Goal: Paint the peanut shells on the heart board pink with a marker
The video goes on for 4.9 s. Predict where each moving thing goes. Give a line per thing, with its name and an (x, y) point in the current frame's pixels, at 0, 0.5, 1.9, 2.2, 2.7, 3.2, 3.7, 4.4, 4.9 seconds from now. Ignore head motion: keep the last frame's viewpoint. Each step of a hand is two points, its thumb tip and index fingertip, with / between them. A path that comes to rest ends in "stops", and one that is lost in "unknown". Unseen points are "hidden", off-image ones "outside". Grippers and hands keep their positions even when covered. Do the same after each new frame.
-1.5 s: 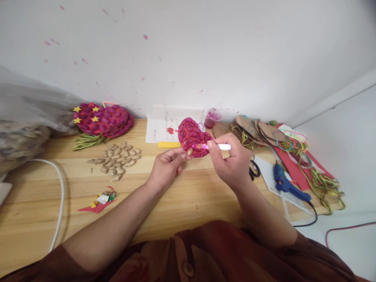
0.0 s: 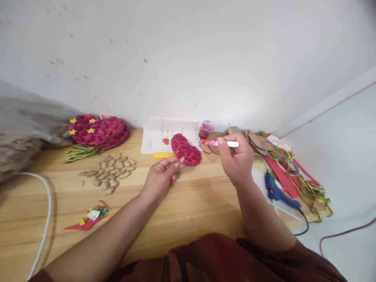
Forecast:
heart board with pink peanut shells: (185, 150) (185, 153) (189, 151) (190, 151) (190, 153) (190, 152) (193, 154) stops
white and pink marker: (220, 143) (214, 123) (209, 157) (207, 159) (207, 157) (204, 161) (206, 164) (207, 166) (207, 163)
left hand: (183, 163)/(180, 160) (187, 166)/(183, 167) (182, 165)/(182, 167) (182, 166)/(183, 167) (182, 165)/(183, 167) (182, 166)/(183, 167) (182, 169)/(188, 168) stops
right hand: (220, 138)/(221, 142) (209, 122)/(211, 125) (208, 154)/(210, 157) (205, 155)/(209, 160) (207, 155)/(210, 161) (202, 158)/(205, 162) (204, 159)/(209, 165) (205, 162)/(209, 167) (207, 160)/(210, 164)

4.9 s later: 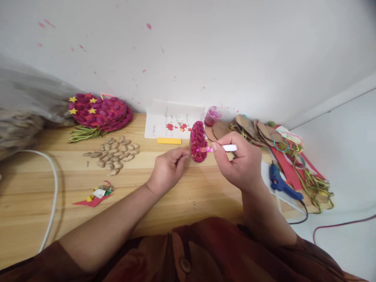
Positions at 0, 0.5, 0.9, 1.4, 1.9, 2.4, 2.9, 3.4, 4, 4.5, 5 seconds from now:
heart board with pink peanut shells: (199, 141) (197, 141) (196, 142) (194, 143) (196, 147) (197, 151) (199, 150) (197, 148) (196, 144) (195, 142) (196, 140)
left hand: (187, 155)/(193, 155) (187, 155)/(192, 155) (187, 153)/(190, 154) (187, 153)/(188, 153) (187, 151)/(188, 154) (188, 151)/(189, 157) (188, 149)/(187, 155) (187, 150)/(186, 155) (186, 149)/(186, 153) (186, 150)/(187, 152) (186, 149)/(186, 149)
right hand: (214, 146)/(218, 151) (209, 152)/(211, 157) (207, 153)/(210, 157) (206, 153)/(208, 157) (208, 151)/(209, 152) (209, 149)/(209, 150) (211, 147)/(211, 147) (208, 150)/(208, 150) (211, 146)/(210, 146) (209, 147)/(208, 147) (212, 143)/(211, 143)

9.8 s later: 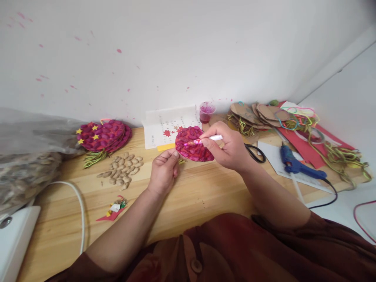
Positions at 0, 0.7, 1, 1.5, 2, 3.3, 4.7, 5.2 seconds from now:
white and pink marker: (205, 140) (201, 145) (203, 144) (201, 149) (203, 142) (202, 145) (204, 143) (204, 143)
right hand: (202, 141)/(202, 142) (199, 146)/(199, 147) (202, 145)/(201, 146) (198, 150)/(198, 150) (203, 139)/(205, 142) (200, 145)/(200, 146) (202, 143)/(201, 144) (203, 143)/(203, 143)

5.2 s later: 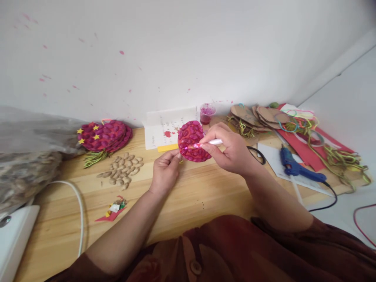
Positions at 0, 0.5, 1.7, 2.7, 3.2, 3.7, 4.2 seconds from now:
heart board with pink peanut shells: (193, 141) (193, 141) (187, 138) (184, 137) (184, 140) (185, 140) (187, 144)
white and pink marker: (204, 144) (204, 141) (224, 123) (236, 117) (228, 117) (227, 117) (225, 110)
left hand: (184, 153)/(185, 151) (184, 154)/(186, 151) (177, 147)/(180, 149) (174, 149)/(175, 148) (176, 149)/(177, 149) (175, 150)/(177, 151) (179, 150)/(180, 150)
right hand: (204, 144)/(203, 145) (204, 143)/(202, 141) (229, 116)/(229, 116) (234, 112)/(231, 113) (227, 116)/(222, 112) (226, 115)/(221, 112) (221, 105)/(217, 105)

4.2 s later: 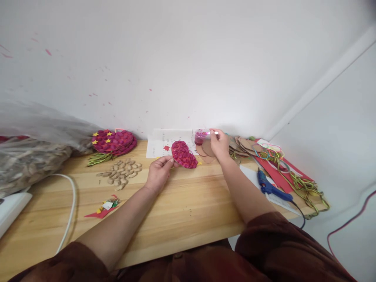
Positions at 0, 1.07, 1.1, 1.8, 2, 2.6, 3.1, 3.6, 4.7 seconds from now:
white and pink marker: (213, 133) (200, 131) (200, 131) (200, 131) (200, 131) (200, 131) (200, 130) (205, 130) (208, 132)
right hand: (211, 131)/(209, 131) (194, 137)/(203, 135) (194, 136)/(202, 135) (197, 149)/(199, 142) (199, 147)/(201, 143) (199, 148)/(204, 144) (193, 140)/(203, 130) (198, 136)/(205, 132) (207, 146)/(204, 146)

